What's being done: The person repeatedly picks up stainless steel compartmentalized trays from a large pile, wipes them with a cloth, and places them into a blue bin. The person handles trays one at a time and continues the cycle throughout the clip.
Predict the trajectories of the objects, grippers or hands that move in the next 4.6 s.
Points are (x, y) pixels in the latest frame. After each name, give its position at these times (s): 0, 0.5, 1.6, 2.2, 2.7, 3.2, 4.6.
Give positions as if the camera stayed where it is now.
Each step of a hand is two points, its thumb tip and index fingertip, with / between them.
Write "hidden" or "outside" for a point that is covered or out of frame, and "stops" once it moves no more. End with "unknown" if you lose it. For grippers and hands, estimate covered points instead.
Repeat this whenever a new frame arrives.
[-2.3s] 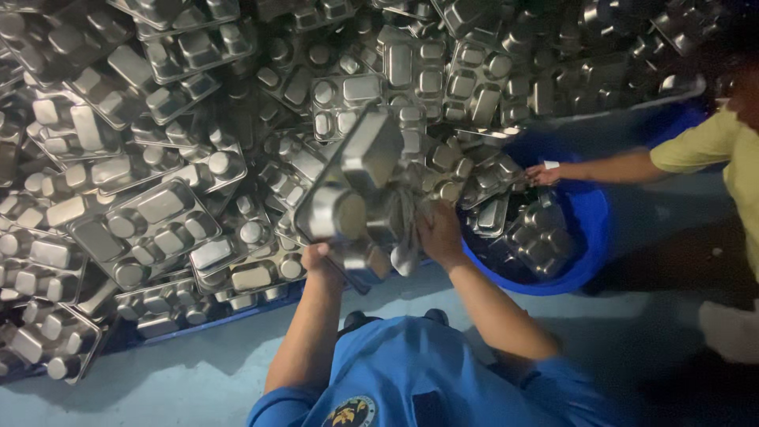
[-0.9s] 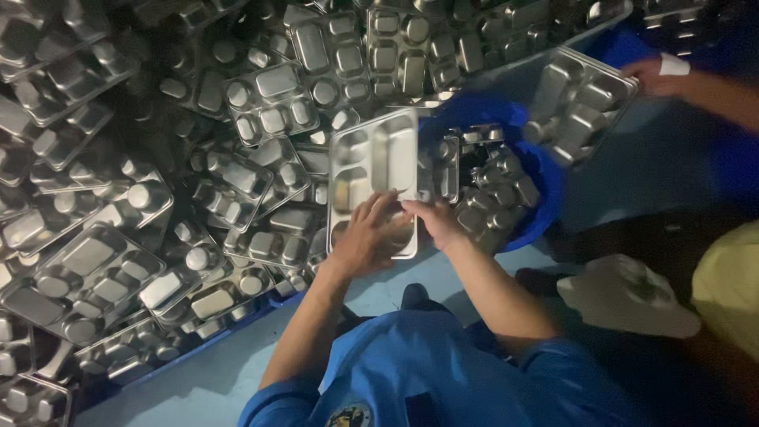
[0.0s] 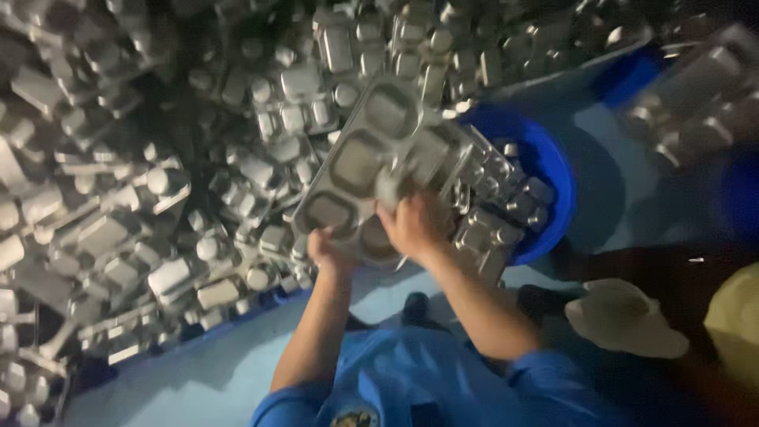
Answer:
steel compartment tray: (379, 172) (360, 224) (364, 240) (374, 191) (436, 207) (428, 175) (420, 187)
gray cloth: (401, 184) (393, 176) (368, 199) (388, 243) (413, 242) (397, 210) (390, 230)
left hand: (325, 228)/(339, 207) (316, 247)/(323, 223) (319, 243)/(335, 226) (340, 203)/(348, 197) (350, 199)/(358, 205) (349, 172)/(365, 172) (355, 185)/(367, 187)
right hand: (388, 202)/(411, 172) (377, 197)/(396, 180) (355, 218)/(381, 203) (398, 221)/(405, 219) (428, 223)/(431, 226) (419, 199)/(423, 203) (409, 217)/(411, 222)

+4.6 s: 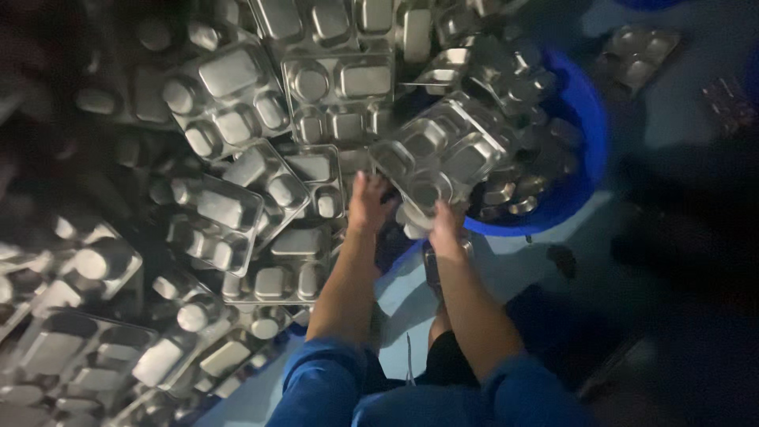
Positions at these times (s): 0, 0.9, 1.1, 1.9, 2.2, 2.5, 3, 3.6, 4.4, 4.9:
steel compartment tray: (441, 152) (634, 347) outside outside outside hidden hidden hidden hidden hidden
gray cloth: (416, 218) (634, 419) outside outside outside (513, 365) (414, 266) (377, 245) (467, 261) (455, 194)
steel compartment tray: (213, 223) (213, 223) (213, 223) (213, 223) (213, 223) (213, 223) (213, 223) (283, 196) (405, 335) outside
left hand: (357, 175)/(371, 171) (531, 341)/(559, 316) (743, 420)/outside outside outside (496, 381)/(507, 355) (398, 283)/(379, 247) (308, 220)/(291, 216) (327, 381)/(274, 306) outside/(292, 346)
right hand: (437, 196)/(440, 200) (594, 414)/(606, 402) outside outside outside (554, 351)/(542, 334) (439, 253)/(423, 251) (388, 238)/(385, 239) (464, 188)/(446, 177) (481, 192)/(460, 183)

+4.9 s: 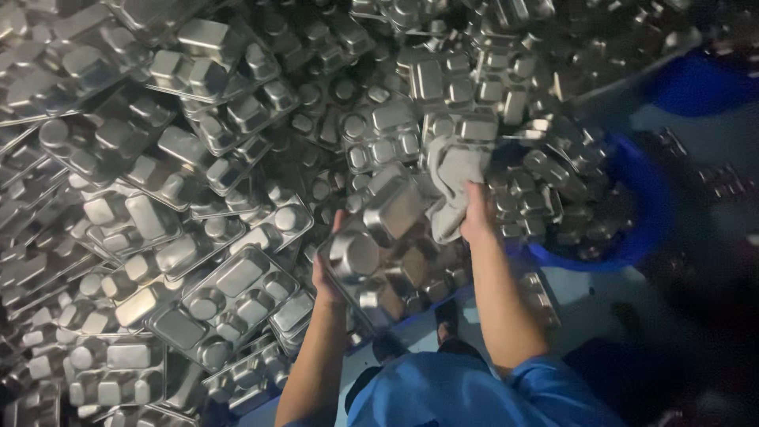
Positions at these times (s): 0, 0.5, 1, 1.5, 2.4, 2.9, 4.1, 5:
gray cloth: (453, 184) (372, 231) (383, 224) (381, 248) (437, 197) (391, 212) hidden (410, 235)
steel compartment tray: (389, 247) (409, 231) (396, 230) (349, 214) (372, 204) (372, 222) (391, 176) (366, 231)
left hand: (316, 253)/(346, 210) (321, 254)/(358, 205) (350, 267)/(360, 215) (327, 259)/(311, 197) (346, 297)/(334, 211) (400, 290)/(366, 221) (390, 272)/(352, 224) (368, 295)/(345, 257)
right hand: (467, 184)/(459, 180) (356, 281)/(355, 247) (366, 282)/(369, 246) (386, 293)/(383, 257) (444, 154)/(431, 155) (399, 220)/(385, 201) (438, 202)/(427, 195) (410, 229)/(410, 213)

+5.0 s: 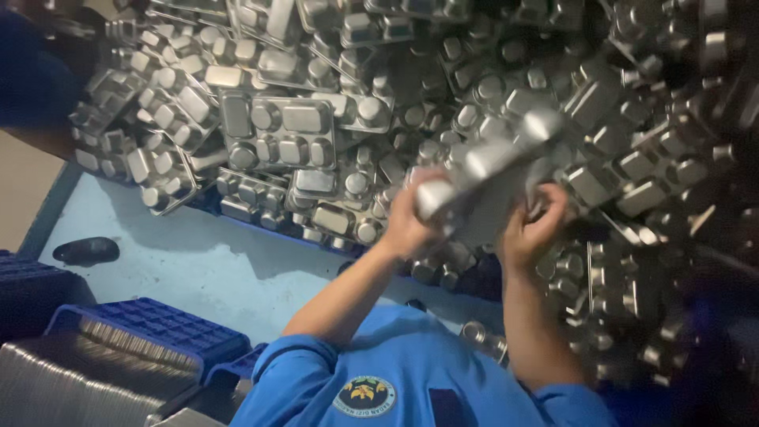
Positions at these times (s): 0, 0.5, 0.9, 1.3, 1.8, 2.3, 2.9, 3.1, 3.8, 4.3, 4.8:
gray cloth: (504, 208) (477, 201) (454, 195) (427, 198) (445, 186) (395, 171) (448, 217) (488, 223) outside outside (513, 401)
steel compartment tray: (492, 172) (501, 179) (486, 160) (454, 158) (461, 115) (340, 154) (461, 121) (504, 122) (647, 364) outside outside
left hand: (443, 225)/(449, 179) (435, 238)/(441, 184) (433, 201)/(430, 160) (404, 174)/(401, 146) (356, 139)/(376, 118) (274, 179)/(288, 160) (374, 124)/(399, 118) (401, 141)/(422, 134) (553, 317)/(571, 314) outside (519, 384)/(525, 380)
right hand: (509, 204)/(522, 190) (518, 178)/(551, 156) (413, 239)/(428, 195) (401, 243)/(417, 204) (451, 191)/(461, 164) (394, 180)/(405, 160) (435, 204)/(453, 204) (473, 209)/(504, 208) (567, 419)/(576, 425) outside (530, 423)/(546, 407)

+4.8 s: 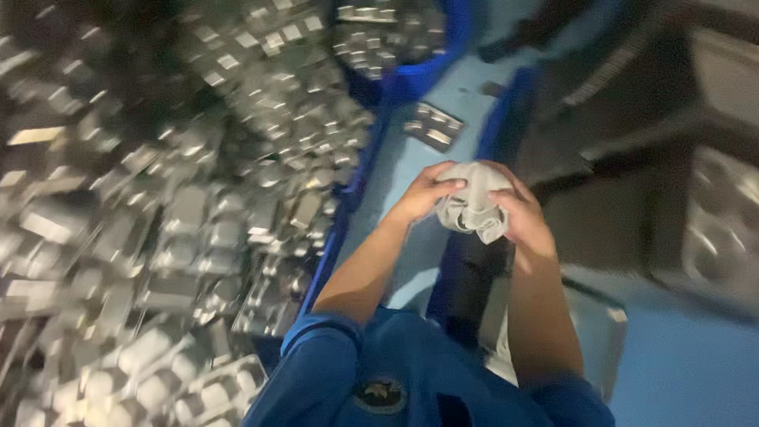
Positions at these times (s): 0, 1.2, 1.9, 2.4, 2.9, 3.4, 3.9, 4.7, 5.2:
gray cloth: (473, 199) (316, 208) (337, 134) (333, 94) (311, 94) (314, 92) (319, 77) (286, 70) (312, 114)
left hand: (460, 185)/(460, 172) (283, 207)/(266, 204) (305, 160)/(293, 149) (315, 102)/(282, 77) (285, 107)/(256, 104) (289, 114)/(267, 109) (299, 93)/(304, 96) (242, 164)/(241, 163) (262, 156)/(245, 145)
right hand: (492, 198)/(483, 171) (328, 165)/(317, 167) (360, 111)/(361, 93) (345, 66)/(335, 74) (312, 30)/(309, 28) (309, 33)/(308, 32) (291, 19)/(293, 17) outside (314, 41)/(308, 55)

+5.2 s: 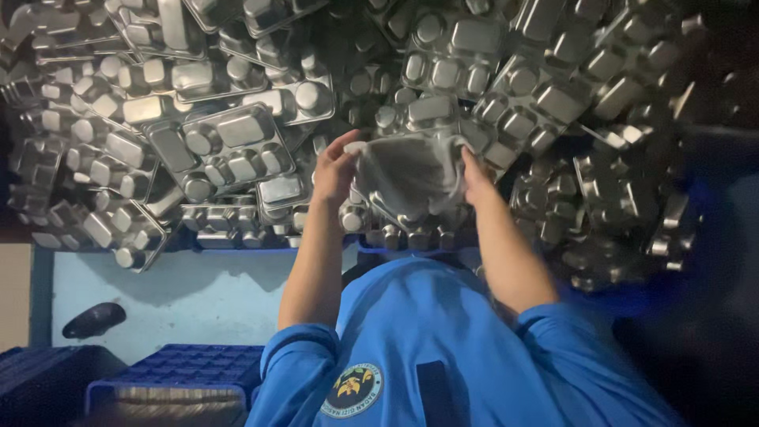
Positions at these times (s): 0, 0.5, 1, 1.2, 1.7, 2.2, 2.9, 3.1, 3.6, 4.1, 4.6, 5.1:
gray cloth: (409, 174) (426, 168) (418, 149) (408, 155) (465, 131) (460, 155) (416, 120) (443, 144) (433, 223) (452, 174) (485, 134) (555, 115)
steel compartment tray: (419, 123) (419, 123) (419, 123) (419, 123) (411, 117) (422, 121) (443, 106) (412, 90) (390, 84) (417, 124) (421, 129) (457, 174)
left hand: (353, 154)/(356, 136) (352, 180)/(343, 180) (386, 148)/(393, 148) (403, 147)/(398, 134) (380, 109)/(372, 114) (385, 109)/(388, 113) (411, 184)/(424, 128) (384, 178)/(390, 96) (351, 158)/(368, 110) (392, 156)/(410, 135) (350, 165)/(385, 129) (376, 219)/(406, 163)
right hand: (465, 147)/(453, 147) (496, 145)/(499, 138) (434, 148)/(442, 130) (414, 162)/(413, 155) (471, 148)/(467, 137) (471, 161)/(464, 150) (395, 207)/(417, 131) (414, 197)/(421, 128) (457, 187)/(455, 165) (446, 178)/(455, 152) (496, 134)/(484, 129) (595, 113)/(564, 93)

